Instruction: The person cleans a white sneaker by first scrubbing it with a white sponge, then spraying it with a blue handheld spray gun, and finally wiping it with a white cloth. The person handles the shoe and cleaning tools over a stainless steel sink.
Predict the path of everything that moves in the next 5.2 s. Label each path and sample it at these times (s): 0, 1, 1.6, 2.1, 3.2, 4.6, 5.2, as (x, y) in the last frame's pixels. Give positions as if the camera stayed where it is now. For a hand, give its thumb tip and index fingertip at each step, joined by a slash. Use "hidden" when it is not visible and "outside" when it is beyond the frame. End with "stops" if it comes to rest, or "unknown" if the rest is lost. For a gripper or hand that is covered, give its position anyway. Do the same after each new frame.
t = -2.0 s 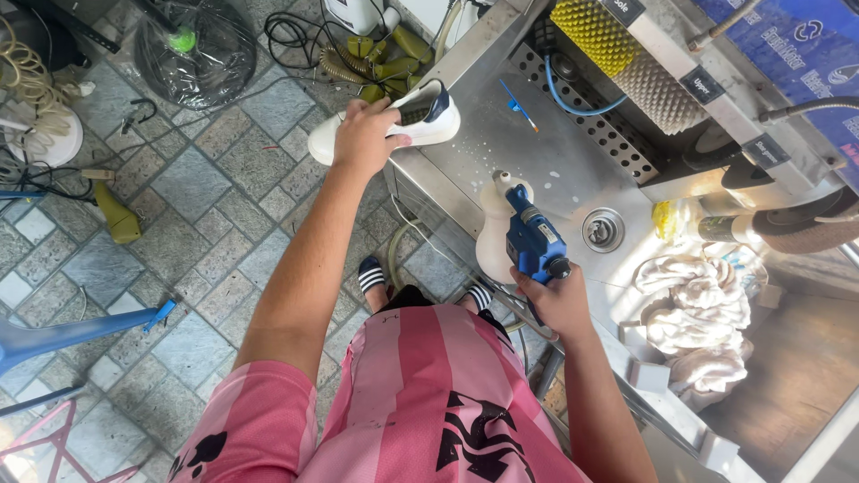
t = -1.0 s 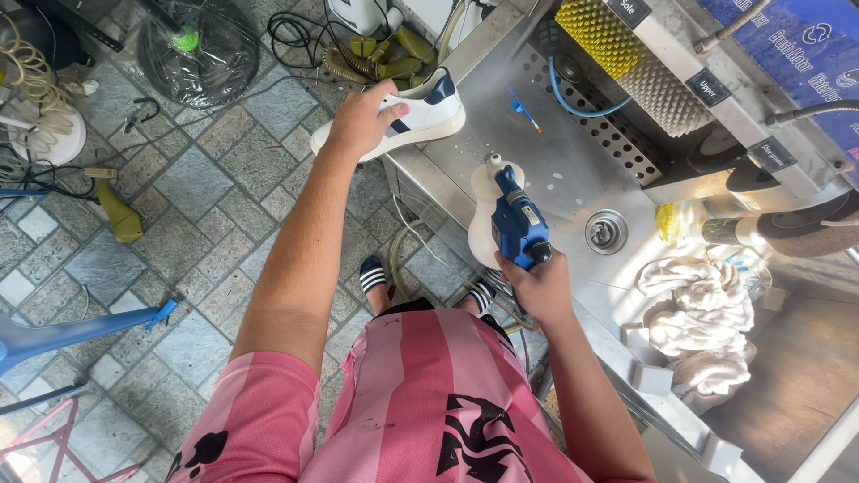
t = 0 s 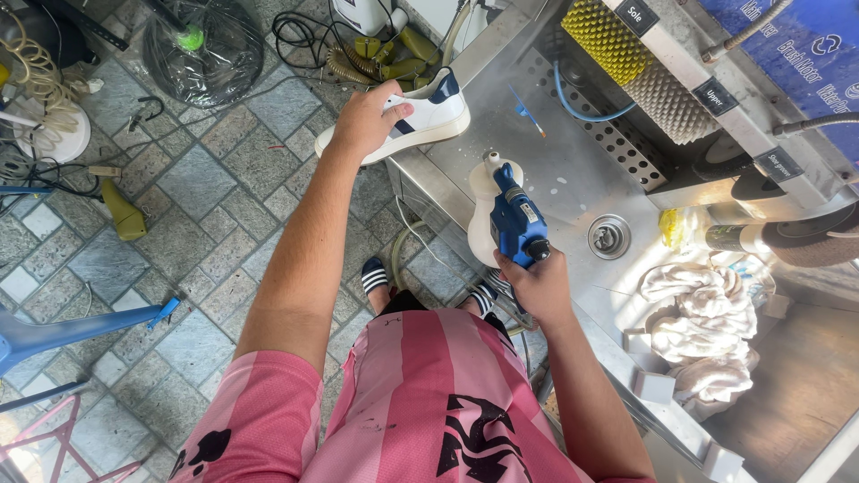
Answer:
blue spray gun with white bottle: (511, 215) (506, 216) (508, 214) (505, 216) (502, 216) (495, 219) (492, 221)

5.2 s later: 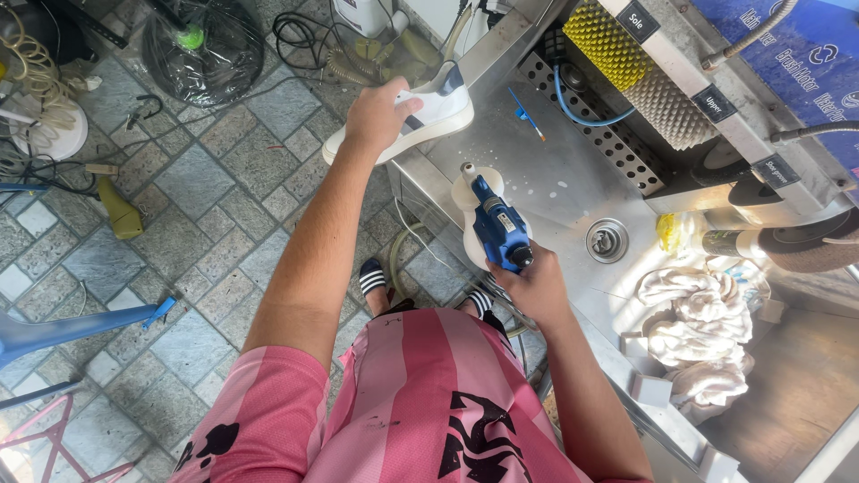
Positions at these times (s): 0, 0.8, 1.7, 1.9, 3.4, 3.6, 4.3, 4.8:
blue spray gun with white bottle: (494, 223) (493, 224) (501, 217) (498, 218) (486, 223) (489, 223) (496, 221) (518, 226)
left hand: (419, 102)/(407, 99) (420, 101)/(408, 97) (421, 92)/(408, 91) (422, 92)/(408, 87) (421, 94)/(407, 88) (422, 94)/(407, 88) (422, 95)/(408, 88) (438, 145)/(420, 120)
right hand: (492, 267)/(503, 255) (490, 267)/(501, 256) (490, 259)/(500, 258) (488, 260)/(499, 255) (484, 266)/(495, 252) (485, 264)/(496, 252) (487, 261)/(497, 257) (503, 268)/(512, 270)

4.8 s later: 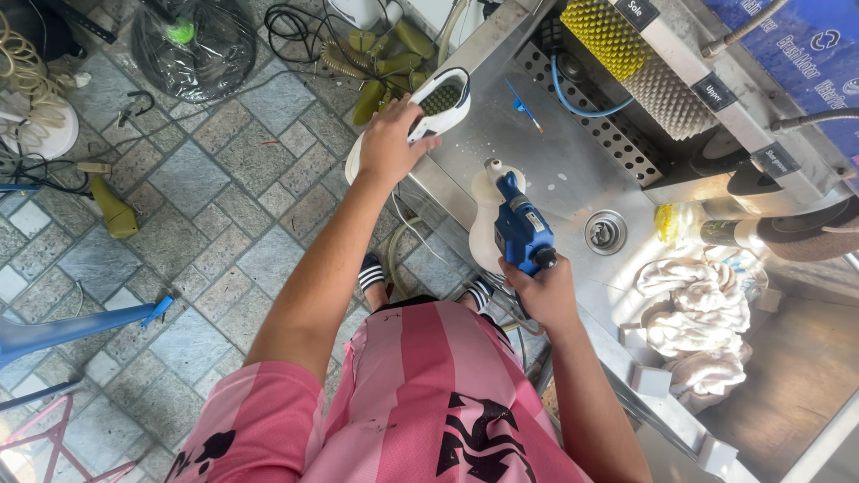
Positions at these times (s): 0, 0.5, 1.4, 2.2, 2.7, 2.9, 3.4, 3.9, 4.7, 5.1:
white sneaker with navy stripe: (413, 122) (425, 114) (428, 112) stops
blue spray gun with white bottle: (517, 223) (516, 230) (509, 231) (506, 229) (503, 230) (503, 229) (504, 229) (498, 230) (492, 233) (490, 234)
left hand: (436, 142)/(418, 117) (416, 126)/(412, 132) (421, 109)/(410, 120) stops

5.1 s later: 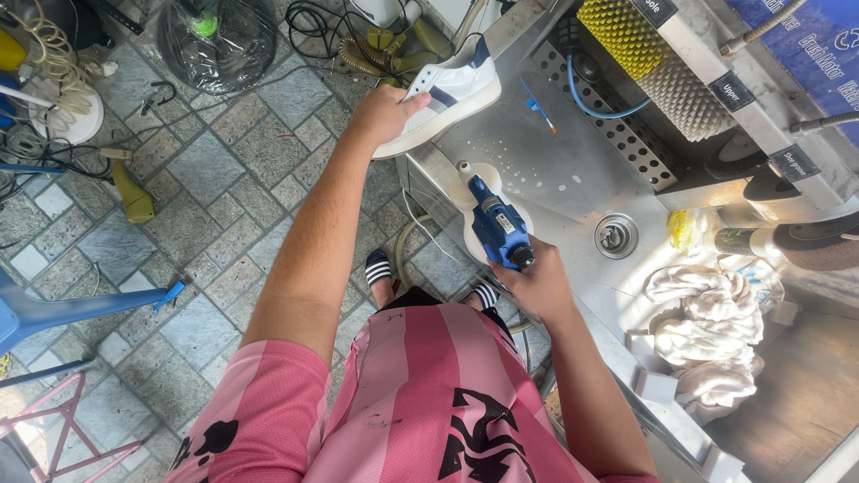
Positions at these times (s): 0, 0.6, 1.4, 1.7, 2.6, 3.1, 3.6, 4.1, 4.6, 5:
white sneaker with navy stripe: (439, 98) (440, 98) (441, 98) (441, 98) (439, 88) (441, 81) (457, 94) (461, 90) (463, 86) (437, 110)
blue spray gun with white bottle: (494, 223) (492, 225) (489, 226) (489, 227) (537, 238) (539, 241) (532, 247) (535, 249) (540, 248) (552, 250)
left hand: (428, 97)/(418, 108) (429, 97)/(418, 108) (430, 97)/(417, 109) (431, 97)/(418, 110) (449, 110)/(440, 111) (446, 155)/(438, 118) (443, 154)/(443, 113) (442, 150)/(443, 98) (442, 144)/(442, 110) (425, 151)/(422, 127)
right hand: (494, 267)/(507, 252) (494, 268)/(505, 252) (491, 269)/(500, 253) (491, 269)/(500, 254) (528, 281)/(532, 277) (527, 282)/(533, 279) (523, 291)/(529, 282) (525, 293)/(526, 284) (526, 290)/(531, 285) (533, 286)/(539, 277)

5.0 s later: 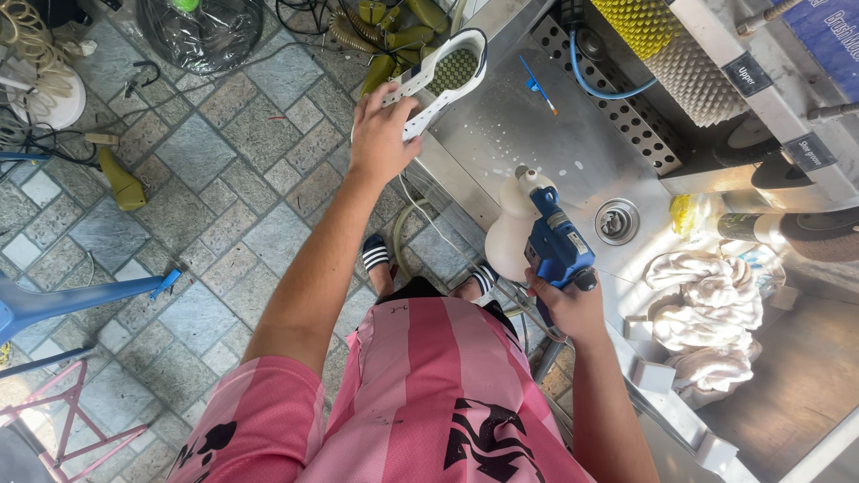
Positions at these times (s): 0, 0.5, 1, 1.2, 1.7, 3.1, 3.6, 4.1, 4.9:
white sneaker with navy stripe: (429, 94) (426, 77) (437, 89) (449, 87) (460, 90) (436, 96) (436, 77) stops
blue spray gun with white bottle: (549, 239) (549, 251) (551, 249) (549, 249) (546, 252) (542, 250) (541, 241) (524, 228) (518, 227)
left hand: (417, 137)/(414, 112) (389, 88)/(392, 95) (416, 133)/(411, 89) (421, 127)/(418, 86) (421, 132)/(425, 88) (440, 139)/(428, 136) (433, 96)/(426, 100) (430, 101)/(423, 106) (430, 102)/(425, 110)
right hand: (529, 275)/(536, 266) (520, 273)/(524, 267) (521, 266)/(525, 260) (520, 267)/(523, 259) (516, 267)/(519, 261) (512, 265)/(515, 261) (520, 275)/(530, 267) (509, 267)/(521, 261) (505, 265)/(517, 261)

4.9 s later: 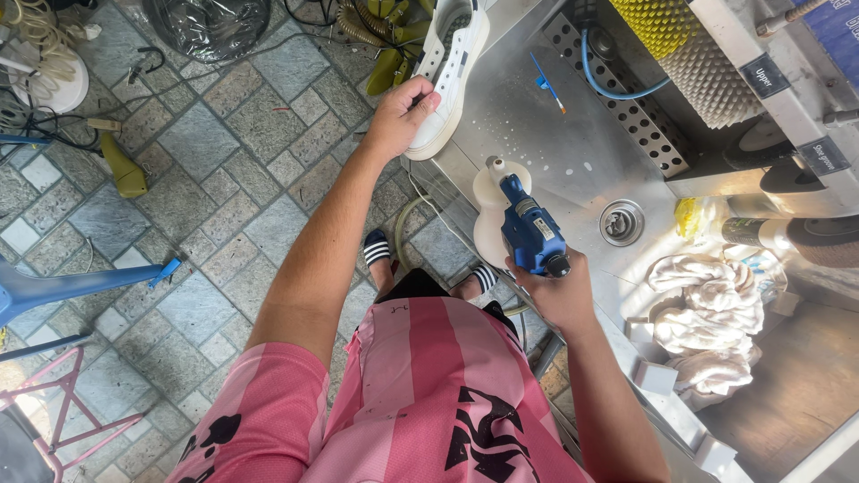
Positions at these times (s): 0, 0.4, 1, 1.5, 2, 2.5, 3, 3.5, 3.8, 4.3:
blue spray gun with white bottle: (525, 225) (521, 228) (514, 235) (508, 239) (500, 243) (507, 240) (499, 242) (495, 245) (494, 245) (538, 247)
left hand: (439, 97)/(433, 105) (439, 97)/(433, 104) (439, 95)/(432, 103) (438, 95)/(433, 102) (439, 95)/(433, 101) (442, 99)/(435, 104) (442, 96)/(436, 103) (440, 97)/(438, 103) (442, 96)/(437, 103) (460, 106)/(451, 112)
right hand: (510, 264)/(523, 260) (507, 267)/(519, 260) (502, 272)/(516, 263) (497, 275)/(510, 266) (492, 279)/(505, 269) (495, 277)/(506, 271) (488, 279)/(500, 268) (486, 282)/(497, 269) (485, 283)/(497, 270) (524, 285)/(532, 273)

